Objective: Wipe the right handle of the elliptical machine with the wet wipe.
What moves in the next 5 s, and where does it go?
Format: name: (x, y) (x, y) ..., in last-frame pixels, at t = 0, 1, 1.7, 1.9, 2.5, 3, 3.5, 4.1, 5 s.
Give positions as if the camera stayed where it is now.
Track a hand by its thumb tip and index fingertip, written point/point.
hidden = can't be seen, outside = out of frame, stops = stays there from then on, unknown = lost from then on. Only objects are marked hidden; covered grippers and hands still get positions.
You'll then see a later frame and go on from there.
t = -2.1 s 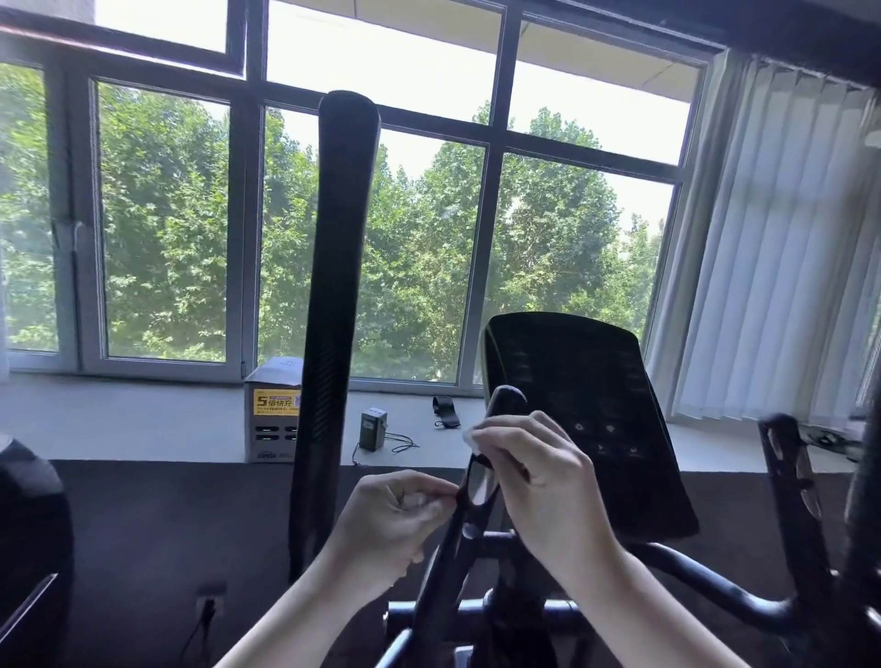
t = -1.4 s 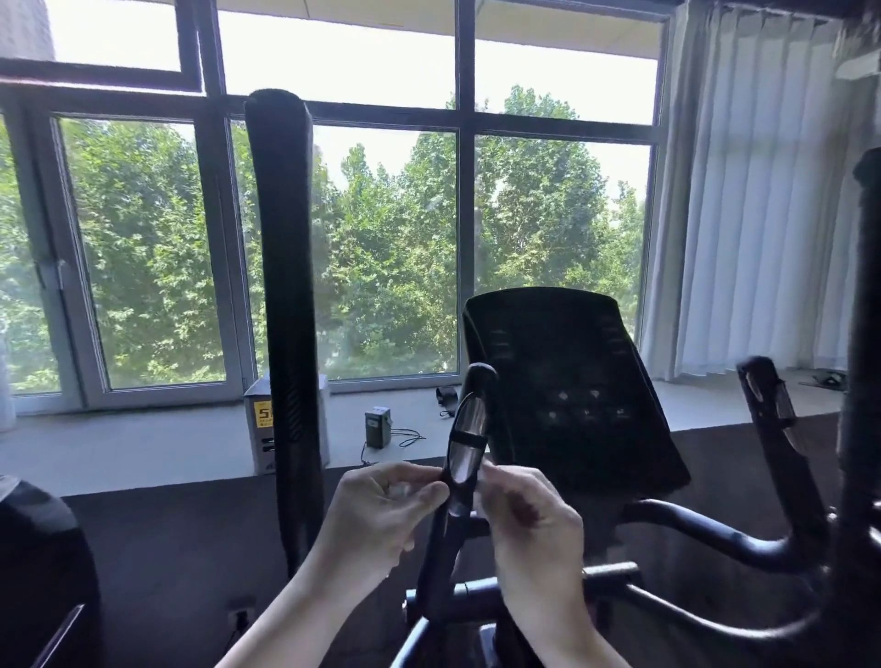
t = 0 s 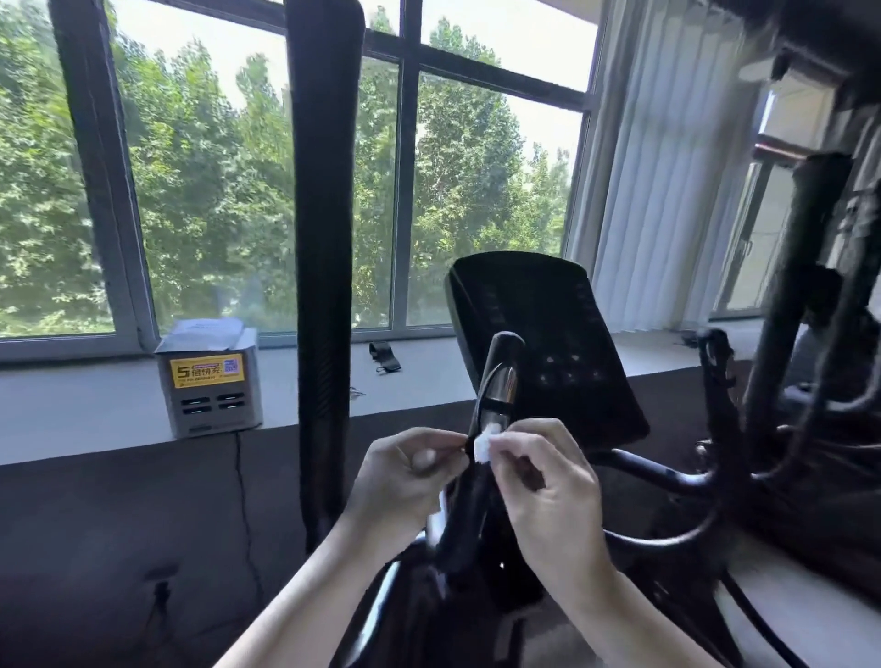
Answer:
small white wet wipe: (485, 445) (490, 470) (472, 486) (467, 538) (456, 497) (454, 504) (438, 555) (509, 448) (479, 465)
crumpled white wipe wad: (424, 459) (423, 460) (450, 507) (438, 549) (420, 528) (417, 542) (395, 587) (413, 513) (417, 514)
left hand: (464, 458)/(468, 447) (468, 453)/(468, 455) (481, 495)/(480, 497) (471, 542)/(467, 552) (458, 502)/(475, 507) (444, 515)/(455, 511) (427, 565)/(432, 570) (454, 498)/(454, 485) (460, 503)/(462, 499)
right hand: (496, 455)/(489, 451) (522, 472)/(526, 445) (518, 456)/(511, 438) (517, 476)/(507, 455) (507, 477)/(500, 454) (505, 487)/(496, 461) (501, 519)/(499, 512) (515, 452)/(514, 449) (488, 483)/(486, 478)

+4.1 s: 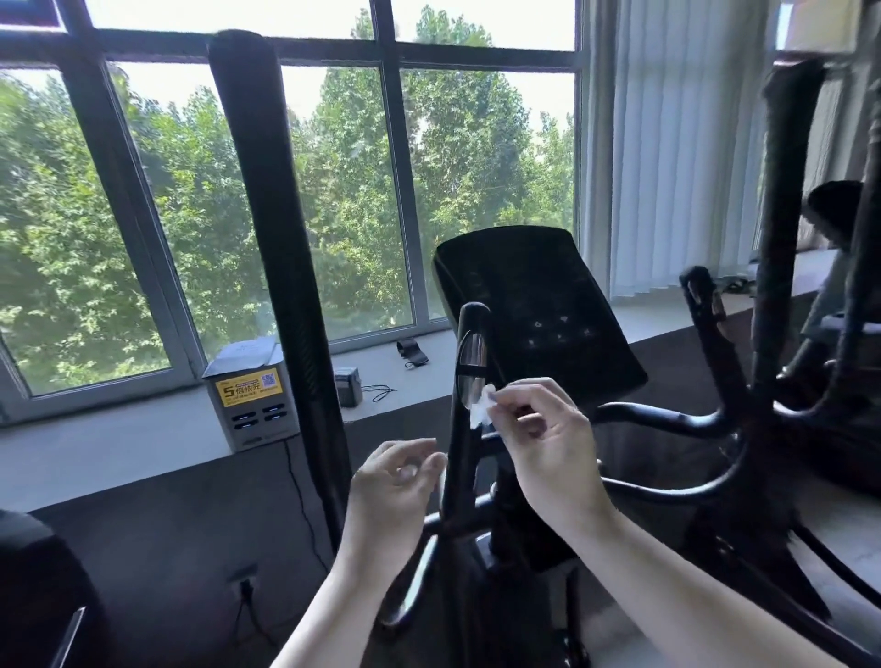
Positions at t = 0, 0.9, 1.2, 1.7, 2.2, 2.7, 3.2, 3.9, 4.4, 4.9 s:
small white wet wipe: (482, 405) (463, 425) (481, 502) (474, 488) (476, 471) (480, 528) (453, 555) (434, 491) (431, 511) (444, 481)
crumpled white wipe wad: (407, 472) (412, 474) (413, 478) (411, 501) (418, 517) (415, 518) (416, 595) hidden hidden (417, 522)
left hand: (443, 456)/(442, 444) (451, 460)/(452, 457) (448, 462)/(450, 461) (445, 487)/(446, 479) (446, 492)/(452, 487) (448, 500)/(446, 494) (456, 577)/(450, 563) (433, 490)/(433, 488) (430, 512)/(443, 520) (444, 490)/(442, 493)
right hand: (488, 407)/(486, 405) (475, 440)/(470, 436) (481, 513)/(482, 520) (460, 516)/(467, 506) (467, 491)/(476, 472) (469, 546)/(480, 548) (458, 572)/(452, 570) (479, 499)/(459, 472) stops

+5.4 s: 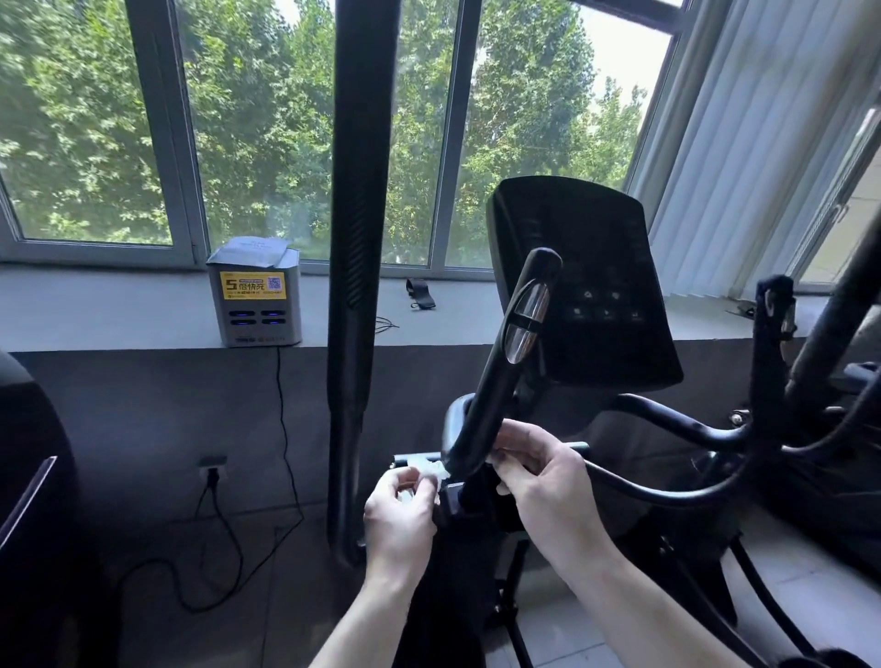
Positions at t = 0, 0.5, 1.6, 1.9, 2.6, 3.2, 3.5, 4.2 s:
small white wet wipe: (431, 470) (484, 462) (499, 453) (467, 429) (470, 415) (482, 419) (501, 403) (496, 408)
crumpled white wipe wad: (406, 494) (443, 491) (458, 451) (457, 439) (466, 436) (463, 429) (456, 426) (451, 425)
left hand: (432, 476)/(429, 475) (479, 482)/(475, 483) (501, 433)/(483, 431) (501, 427)/(481, 431) (508, 427)/(492, 427) (505, 427)/(492, 431) (504, 424)/(486, 432) (499, 426)/(481, 434)
right hand: (493, 455)/(483, 430) (502, 463)/(493, 445) (488, 466)/(498, 468) (470, 440)/(472, 435) (472, 428)/(474, 423) (485, 430)/(484, 427) (485, 409)/(490, 402) (485, 416)/(488, 411)

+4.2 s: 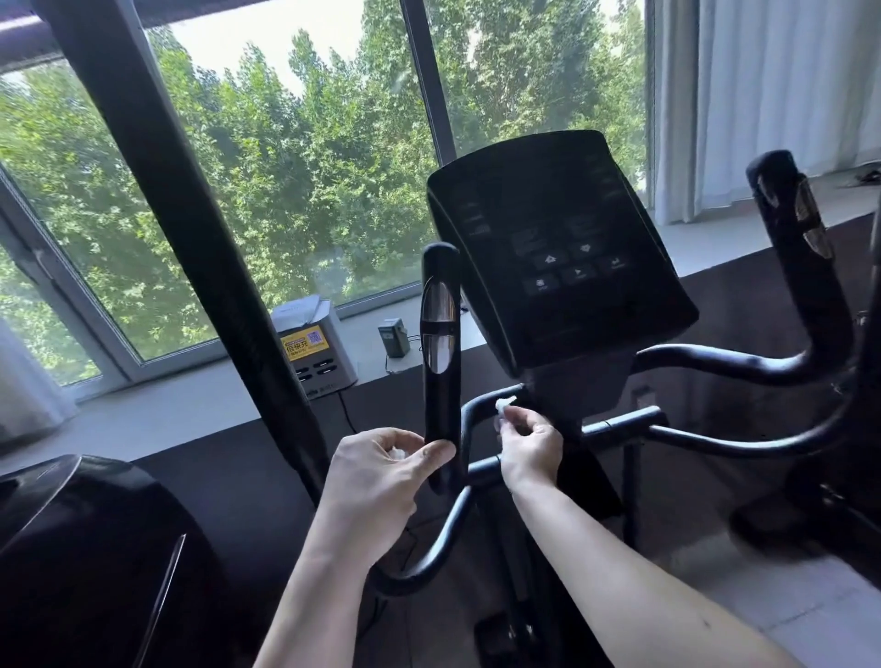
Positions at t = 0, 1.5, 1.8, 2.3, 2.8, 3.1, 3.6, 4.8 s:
small white wet wipe: (504, 406) (502, 395) (469, 404) (464, 439) (464, 413) (463, 442) (462, 434) (461, 454)
right hand: (495, 417)/(495, 411) (503, 400)/(501, 405) (474, 407)/(473, 408) (469, 431)/(467, 434) (470, 413)/(470, 413) (463, 440)/(462, 441) (457, 433)/(463, 438) (466, 453)/(465, 455)

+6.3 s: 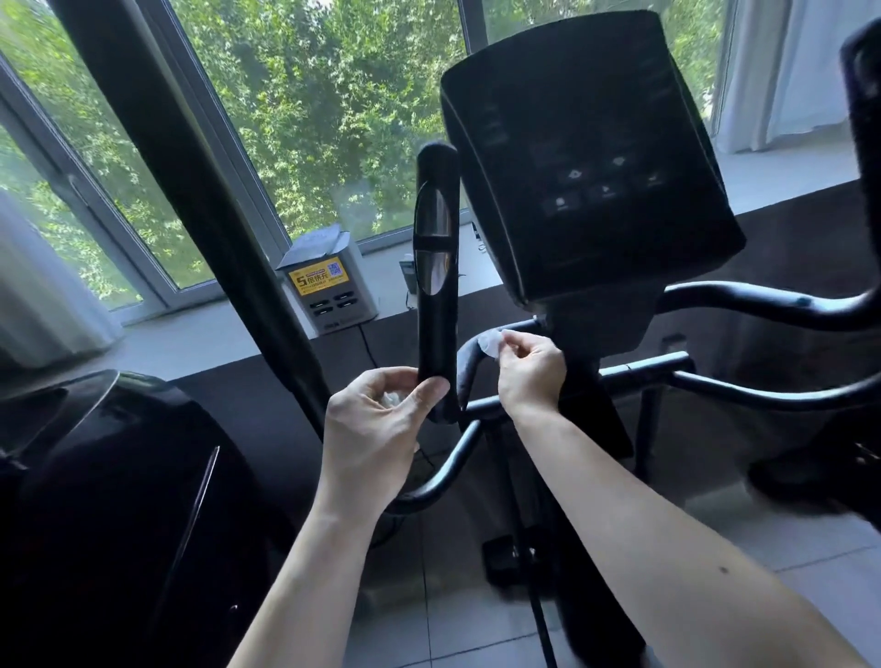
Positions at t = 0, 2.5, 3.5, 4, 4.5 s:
small white wet wipe: (490, 342) (481, 362) (472, 391) (515, 438) (736, 437)
crumpled white wipe wad: (391, 399) (419, 448) (413, 445) (454, 475) hidden
left hand: (444, 379)/(425, 378) (449, 415)/(432, 401) (445, 417)/(433, 404) (484, 440)/(449, 420) (753, 451)/(742, 451)
right hand: (499, 336)/(494, 337) (475, 367)/(478, 359) (468, 401)/(467, 393) (517, 441)/(511, 435) (756, 444)/(741, 440)

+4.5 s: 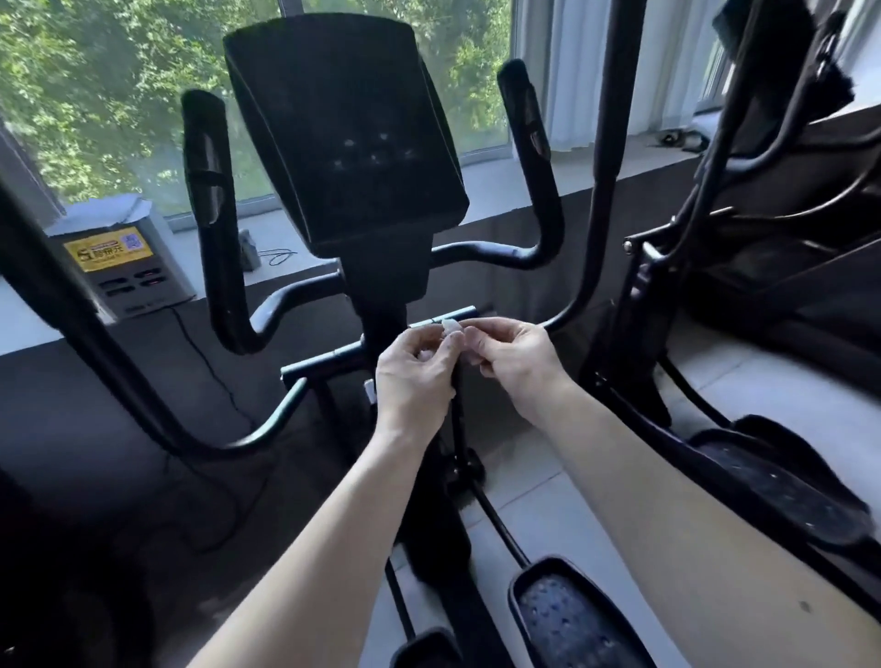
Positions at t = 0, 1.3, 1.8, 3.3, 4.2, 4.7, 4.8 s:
small white wet wipe: (452, 328) (452, 270) (457, 268) (446, 249) (516, 242) (515, 177) (506, 160)
left hand: (457, 333)/(454, 336) (463, 270)/(462, 274) (469, 265)/(466, 272) (455, 255)/(462, 263) (515, 248)/(506, 255) (508, 172)/(509, 183) (498, 152)/(501, 167)
right hand: (464, 332)/(457, 331) (529, 264)/(544, 262) (528, 264)/(543, 261) (527, 264)/(541, 261) (543, 268)/(558, 248) (547, 191)/(558, 165) (548, 174)/(555, 148)

